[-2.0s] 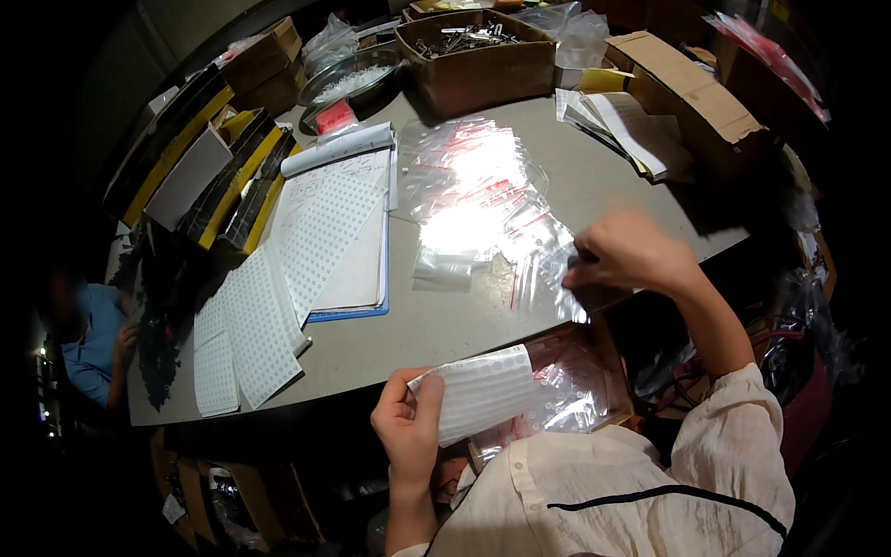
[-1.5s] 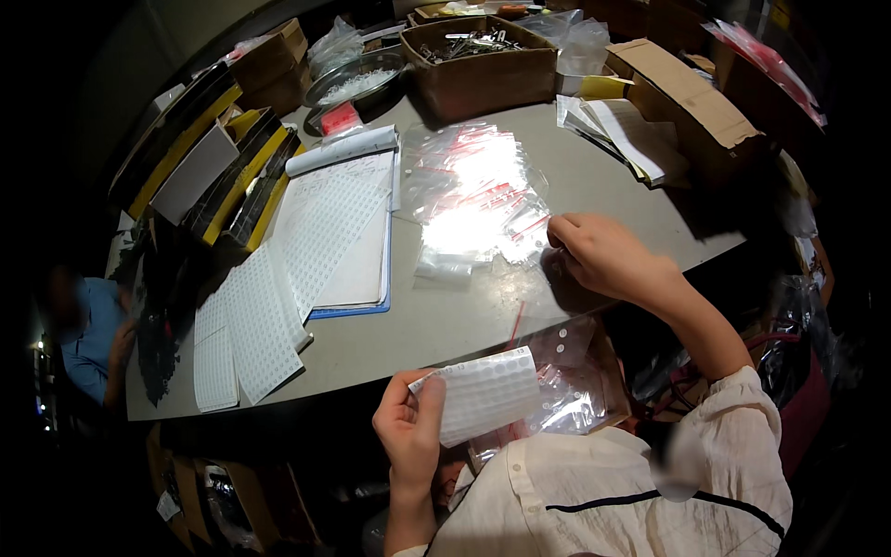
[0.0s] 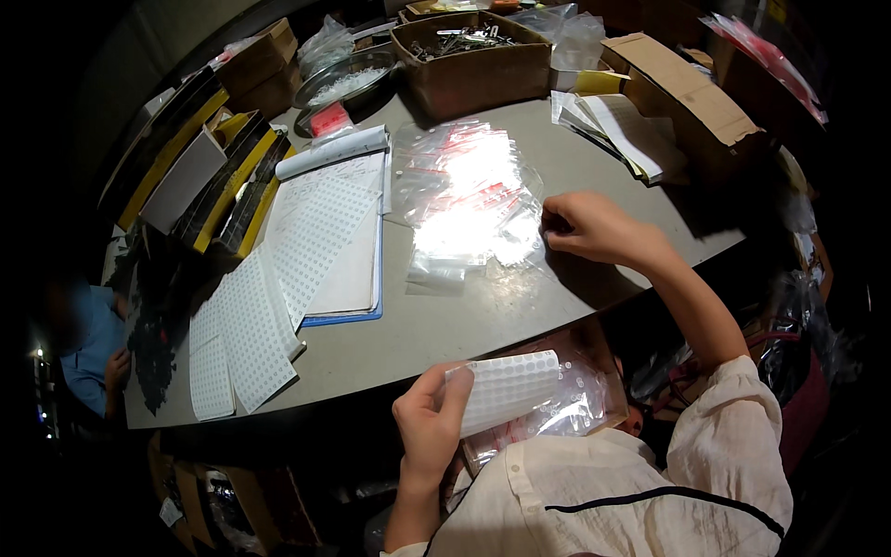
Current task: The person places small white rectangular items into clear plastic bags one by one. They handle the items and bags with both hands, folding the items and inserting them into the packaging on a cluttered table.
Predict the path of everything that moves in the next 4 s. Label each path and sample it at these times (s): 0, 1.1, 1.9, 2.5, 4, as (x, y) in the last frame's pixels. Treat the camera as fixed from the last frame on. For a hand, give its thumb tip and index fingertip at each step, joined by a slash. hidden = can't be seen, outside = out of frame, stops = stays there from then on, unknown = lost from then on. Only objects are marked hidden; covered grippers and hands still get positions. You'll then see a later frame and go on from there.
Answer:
white sheet of round stickers: (504, 390) (487, 405) (511, 399) (495, 402) (523, 411)
clear zip bag: (518, 240) (538, 321) hidden hidden hidden
clear zip bag: hidden hidden (539, 268) (521, 306) hidden
left hand: (462, 374)/(466, 368) (425, 395)/(431, 385) (479, 364)/(474, 380) (441, 377)/(442, 386) (495, 370)/(503, 371)
right hand: (549, 239)/(556, 223) (568, 317)/(577, 245) (534, 367)/(521, 358) (550, 274)/(561, 257) (539, 378)/(515, 360)

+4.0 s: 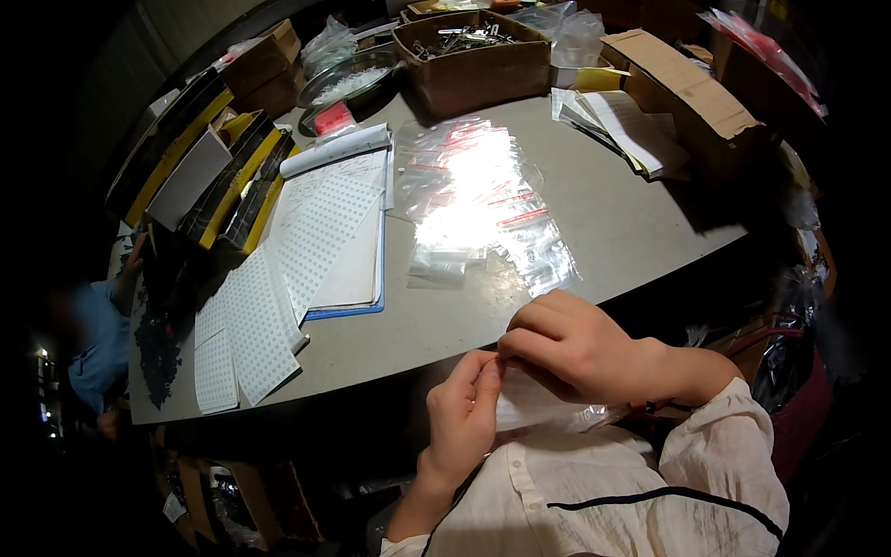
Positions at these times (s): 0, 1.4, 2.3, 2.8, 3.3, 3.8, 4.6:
white sheet of round stickers: (522, 404) (485, 386) (492, 392) (470, 392) (475, 391) (504, 397) (519, 402)
clear zip bag: (543, 262) (543, 262) (543, 275) (558, 287) (552, 296) hidden hidden
left hand: (495, 363)/(503, 364) (445, 383)/(442, 373) (460, 368)/(452, 363) (437, 381)/(428, 379) (441, 383)/(431, 379) (478, 389)/(465, 376) (485, 382)/(481, 374)
right hand: (538, 371)/(514, 353) (547, 367)/(536, 349) (562, 268)/(565, 260) (575, 290)/(583, 242) (570, 309)/(579, 258) (542, 377)/(527, 352) (550, 376)/(538, 362)

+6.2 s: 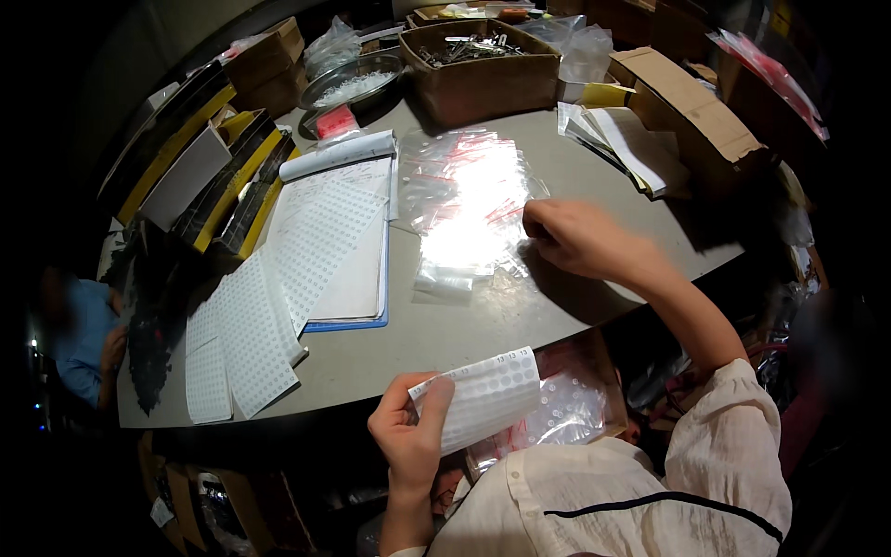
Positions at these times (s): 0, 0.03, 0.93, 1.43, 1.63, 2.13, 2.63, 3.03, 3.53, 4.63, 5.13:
white sheet of round stickers: (483, 397) (483, 397) (508, 400) (490, 383) (489, 383) (480, 388) (460, 380) (500, 397) (502, 377) (461, 406) (470, 408)
clear zip bag: (512, 242) (511, 245) (551, 265) (529, 258) (544, 273) hidden hidden hidden hidden hidden hidden
clear zip bag: hidden hidden hidden hidden hidden (514, 243) (563, 332) hidden hidden hidden hidden
left hand: (442, 384)/(440, 381) (442, 385)/(439, 382) (477, 389)/(473, 383) (451, 365)/(449, 365) (451, 365)/(446, 364) (438, 367)/(439, 362) (409, 383)/(417, 374) (474, 387)/(474, 374) (461, 350)/(462, 358) (400, 378)/(414, 374) (411, 383)/(425, 380)
right hand: (547, 242)/(545, 230) (548, 241)/(545, 229) (563, 374)/(537, 351) (557, 267)/(557, 253) (558, 263)/(570, 245) (541, 246)/(543, 233) (572, 350)/(593, 303) (533, 375)/(511, 358) (518, 323)/(512, 303) (546, 306)/(545, 266) (557, 323)/(566, 296)

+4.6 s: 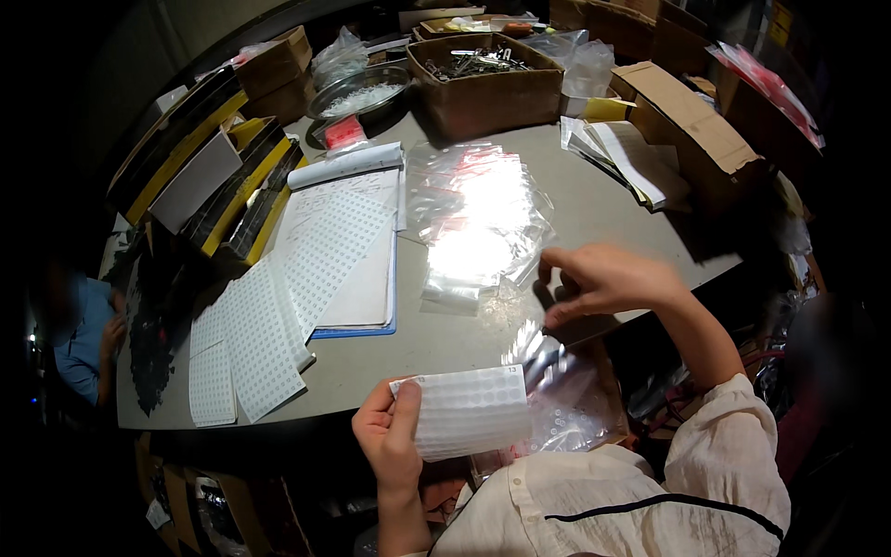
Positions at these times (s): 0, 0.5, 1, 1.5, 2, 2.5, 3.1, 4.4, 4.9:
white sheet of round stickers: (466, 411) (476, 413) (485, 399) (503, 406) (514, 408) (512, 392) (484, 410) (486, 417) (474, 408)
clear zip bag: hidden hidden hidden (530, 265) (530, 265) (519, 264) (530, 290) hidden hidden
left hand: (407, 383)/(421, 379) (418, 387)/(431, 385) (427, 386)/(449, 375) (447, 387)/(450, 388) (478, 370)/(483, 378) (461, 360)/(467, 368) (418, 376)/(429, 384) (422, 391)/(437, 392) (412, 390)/(424, 388)
right hand: (550, 314)/(549, 276) (560, 331)/(570, 305) (554, 240)/(564, 215) (551, 354)/(553, 327) (521, 375)/(511, 359) (543, 285)/(544, 275) (548, 281)/(554, 251) (557, 295)/(566, 271) (549, 397)/(540, 385)

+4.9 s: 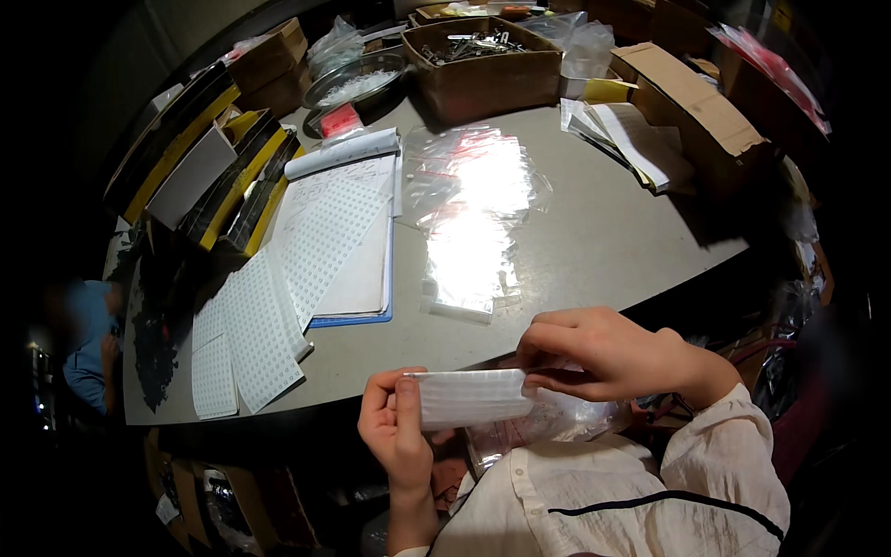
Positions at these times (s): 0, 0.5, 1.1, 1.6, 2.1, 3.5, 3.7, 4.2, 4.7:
white sheet of round stickers: (471, 397) (459, 386) (475, 393) (476, 398) (505, 405) (478, 388) (492, 391) (503, 397) (499, 398)
clear zip bag: hidden hidden (511, 293) (522, 336) hidden hidden hidden hidden hidden
left hand: (408, 380)/(420, 377) (389, 367)/(401, 363) (405, 372)/(416, 371) (414, 377)/(418, 382) (465, 373)/(470, 377) (462, 395)/(449, 373) (478, 395)/(462, 379) (485, 399)/(472, 378) (496, 404)/(480, 380)
right hand: (547, 386)/(538, 373) (536, 330)/(508, 294) (539, 287)/(540, 275) (545, 338)/(523, 278) (503, 381)/(490, 362) (540, 363)/(528, 348) (529, 370)/(507, 347) (528, 359)/(518, 346) (524, 384)/(508, 367)

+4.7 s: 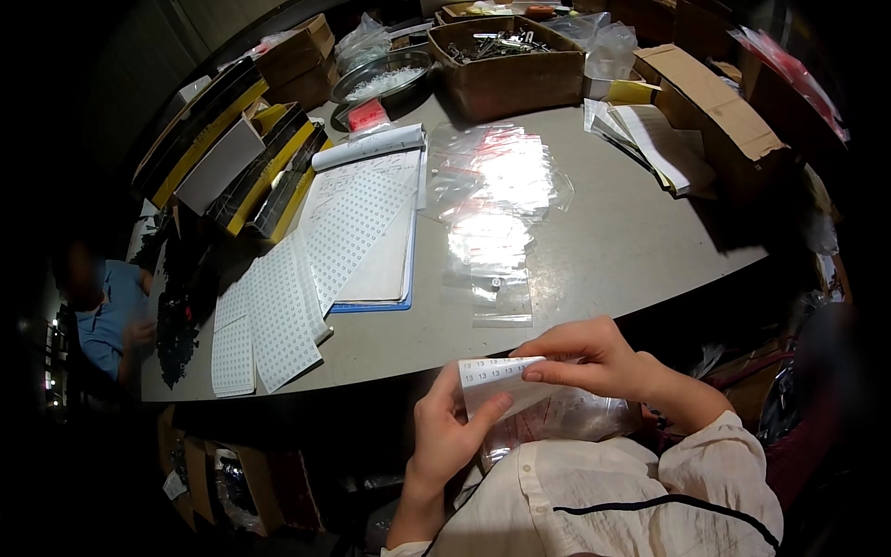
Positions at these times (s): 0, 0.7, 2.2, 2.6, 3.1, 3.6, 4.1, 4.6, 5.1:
white sheet of round stickers: (510, 390) (515, 402) (467, 387) (489, 386) (489, 390) (488, 391) (473, 387) stops
clear zip bag: (501, 298) (501, 298) (523, 314) hidden hidden hidden hidden hidden hidden
clear zip bag: hidden hidden (479, 278) (518, 306) hidden hidden hidden hidden hidden
clear zip bag: hidden hidden hidden hidden (487, 258) (487, 258) (487, 258) (495, 256) (530, 312)
left hand: (506, 396)/(493, 372) (488, 385)/(481, 379) (427, 380)/(424, 376) (444, 379)/(447, 367) (436, 380)/(439, 375) (444, 375)/(446, 370) (429, 368)/(430, 362) (421, 359)/(423, 358) (421, 360)/(424, 359)
right hand: (534, 377)/(521, 360) (542, 385)/(533, 370) (524, 308)/(511, 283) (539, 286)/(536, 274) (551, 335)/(557, 312) (536, 373)/(515, 354) (524, 365)/(495, 351) (513, 248)/(520, 232) (551, 290)/(542, 273)

